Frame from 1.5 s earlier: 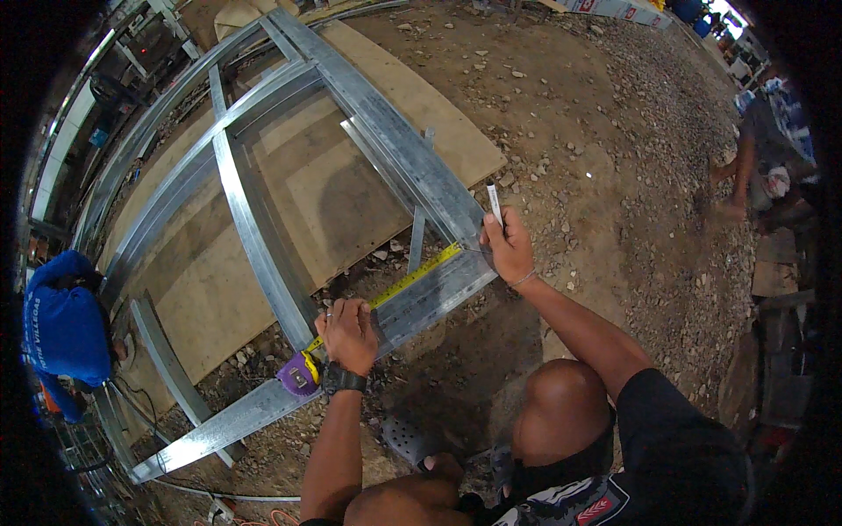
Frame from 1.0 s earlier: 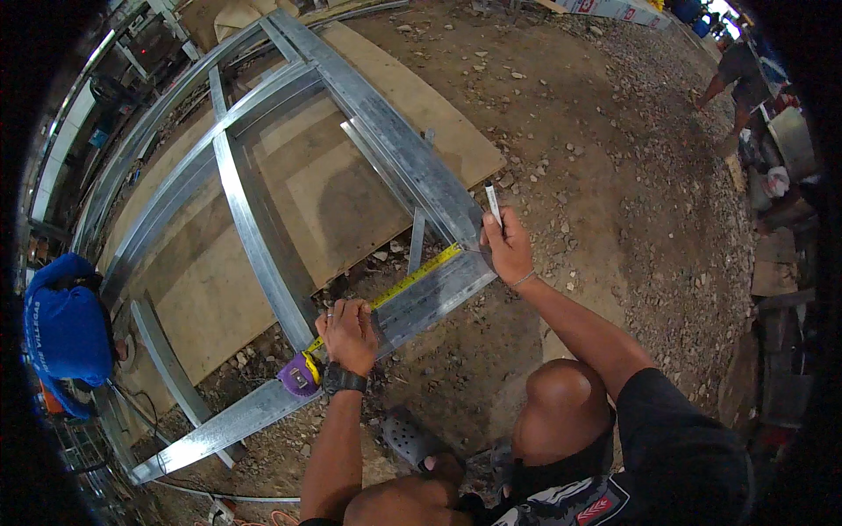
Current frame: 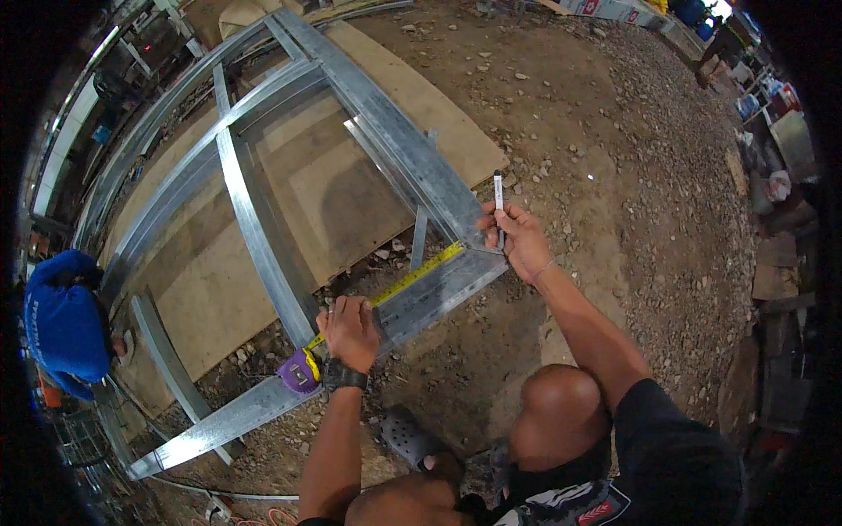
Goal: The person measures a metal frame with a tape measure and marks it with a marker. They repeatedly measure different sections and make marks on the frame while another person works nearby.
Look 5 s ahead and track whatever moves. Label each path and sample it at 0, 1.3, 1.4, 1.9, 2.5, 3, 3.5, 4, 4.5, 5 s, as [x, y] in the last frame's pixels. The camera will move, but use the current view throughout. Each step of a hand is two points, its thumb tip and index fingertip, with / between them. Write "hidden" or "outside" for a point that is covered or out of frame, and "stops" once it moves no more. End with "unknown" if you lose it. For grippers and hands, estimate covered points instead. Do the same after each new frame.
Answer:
white marker with black end: [500, 206] [490, 198] [492, 195] [501, 175] [498, 252] [493, 254] [492, 254] [499, 245] [477, 258] [472, 262]
right hand: [498, 209]/[486, 208] [488, 204]/[480, 203] [487, 200]/[480, 200] [497, 176]/[483, 178] [464, 258]/[476, 253] [461, 259]/[474, 259] [460, 260]/[471, 260] [466, 250]/[478, 252] [445, 267]/[459, 265] [443, 269]/[455, 268]

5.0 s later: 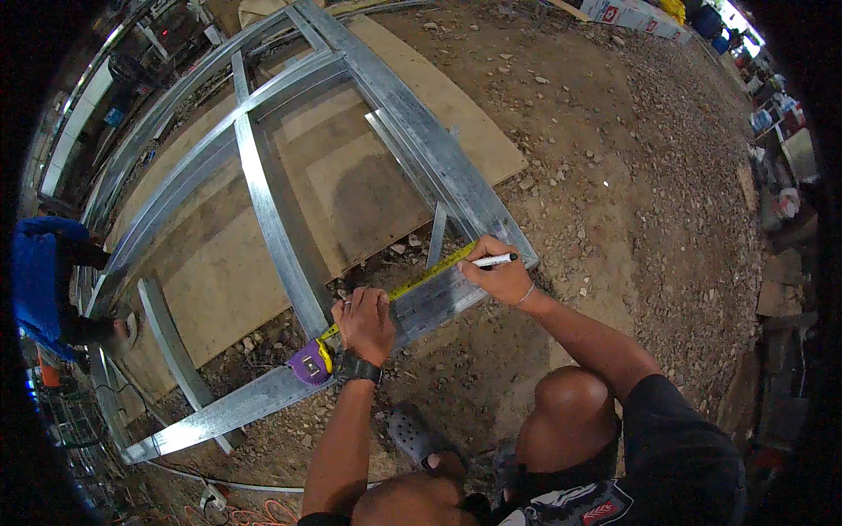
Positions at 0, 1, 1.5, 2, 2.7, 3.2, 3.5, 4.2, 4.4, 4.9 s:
white marker with black end: [491, 260] [491, 253] [502, 251] [516, 239] [496, 203] [541, 254] [513, 263] [516, 254] [503, 261] [507, 259]
right hand: [462, 266]/[473, 265] [456, 261]/[471, 260] [466, 260]/[479, 257] [483, 240]/[498, 241] [458, 209]/[474, 208] [507, 238]/[519, 248] [479, 253]/[491, 260] [481, 246]/[494, 254] [468, 256]/[482, 261] [468, 255]/[483, 260]

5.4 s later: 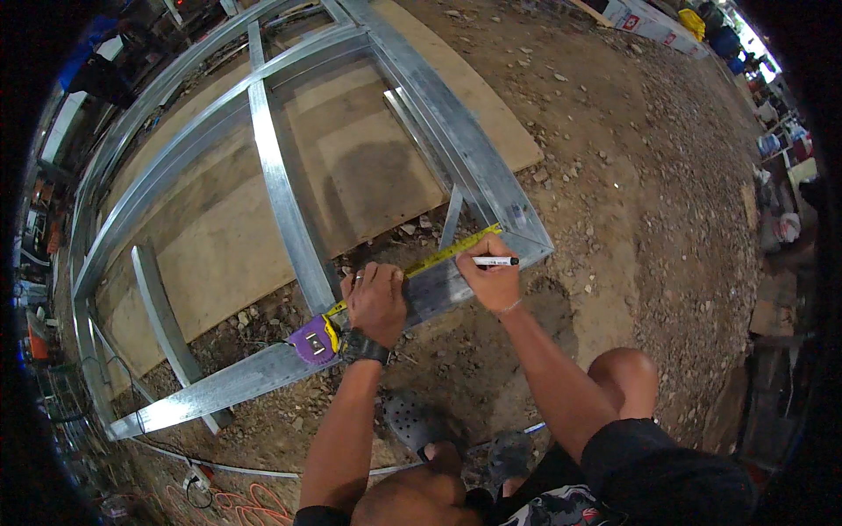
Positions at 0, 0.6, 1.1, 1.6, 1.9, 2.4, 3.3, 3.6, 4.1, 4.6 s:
purple tape measure with yellow blade: [314, 341] [316, 340] [318, 340] [317, 340] [319, 338] [317, 340] [299, 332] stops
white marker with black end: [491, 260] [490, 261] [479, 265] [469, 270] [480, 264] [453, 261] stops
left hand: [396, 277]/[394, 276] [398, 273]/[393, 274] [395, 285]/[396, 278] [393, 285]/[395, 275] [395, 286]/[395, 274] [398, 280]/[394, 271] [361, 300]/[365, 290] [369, 293]/[371, 283] stops
right hand: [458, 255]/[471, 259] [457, 256]/[470, 258] [445, 263]/[459, 263] [437, 268]/[451, 267] [441, 263]/[450, 258] [445, 258]/[433, 247] [444, 256]/[435, 244] [444, 257]/[434, 246] [446, 258]/[434, 242] [449, 253]/[437, 239]

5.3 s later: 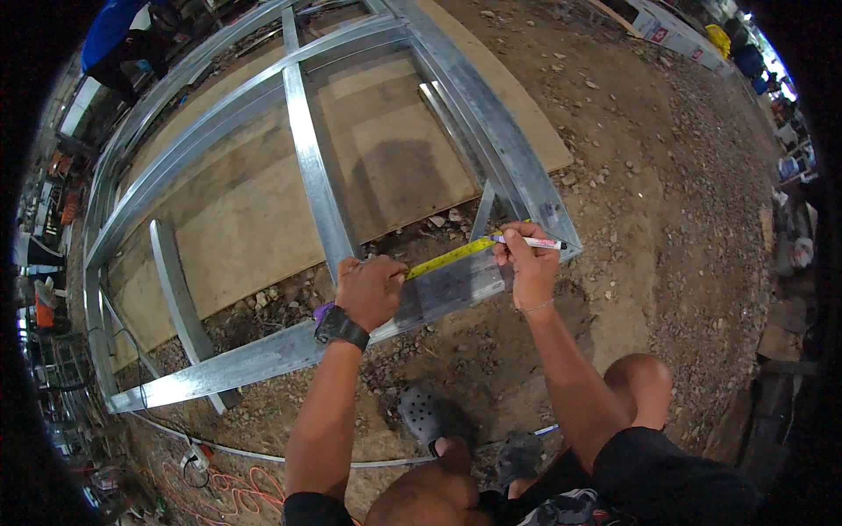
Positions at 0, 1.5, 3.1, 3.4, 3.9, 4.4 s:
purple tape measure with yellow blade: [324, 313] [324, 314] [328, 317] [317, 319] [298, 333] [299, 329]
white marker with black end: [535, 243] [484, 259] [455, 269] [448, 264] stops
left hand: [399, 281]/[403, 272] [399, 280]/[403, 272] [385, 288]/[383, 269] [350, 305]/[344, 291] [370, 294]/[370, 285] [371, 295]/[369, 285]
right hand: [506, 232]/[507, 227] [451, 256]/[467, 263] [435, 275]/[433, 263] [433, 270]/[431, 260] [432, 271]/[430, 260] [440, 269]/[432, 252]

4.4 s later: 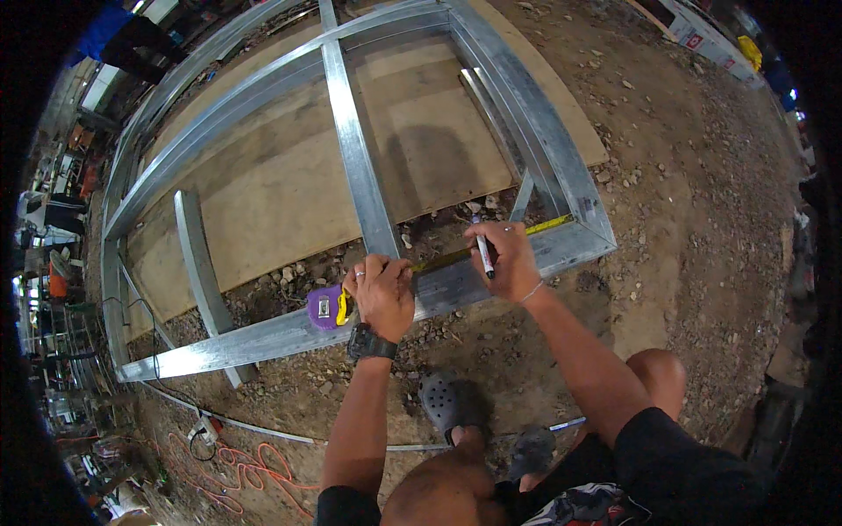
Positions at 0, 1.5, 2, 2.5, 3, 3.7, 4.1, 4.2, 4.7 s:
purple tape measure with yellow blade: [329, 306] [329, 306] [330, 309] [331, 312] [319, 320] [312, 331] stops
white marker with black end: [484, 254] [473, 271] [533, 210] [599, 262] [660, 275] [660, 269] [615, 255] [570, 260] [505, 268]
left hand: [404, 276]/[403, 266] [400, 279]/[404, 266] [397, 281]/[397, 265] [346, 311]/[328, 284] [347, 322]/[298, 291] outside/[621, 472] outside/[461, 490] [310, 471]/[327, 377] [368, 266]/[361, 251]
right hand: [477, 255]/[470, 237] [450, 271]/[466, 274] [512, 205]/[508, 194] [578, 255]/[574, 233] [645, 254]/[640, 240] [652, 233]/[636, 223] [577, 247]/[576, 235] [533, 261]/[537, 246] [465, 268]/[481, 271]

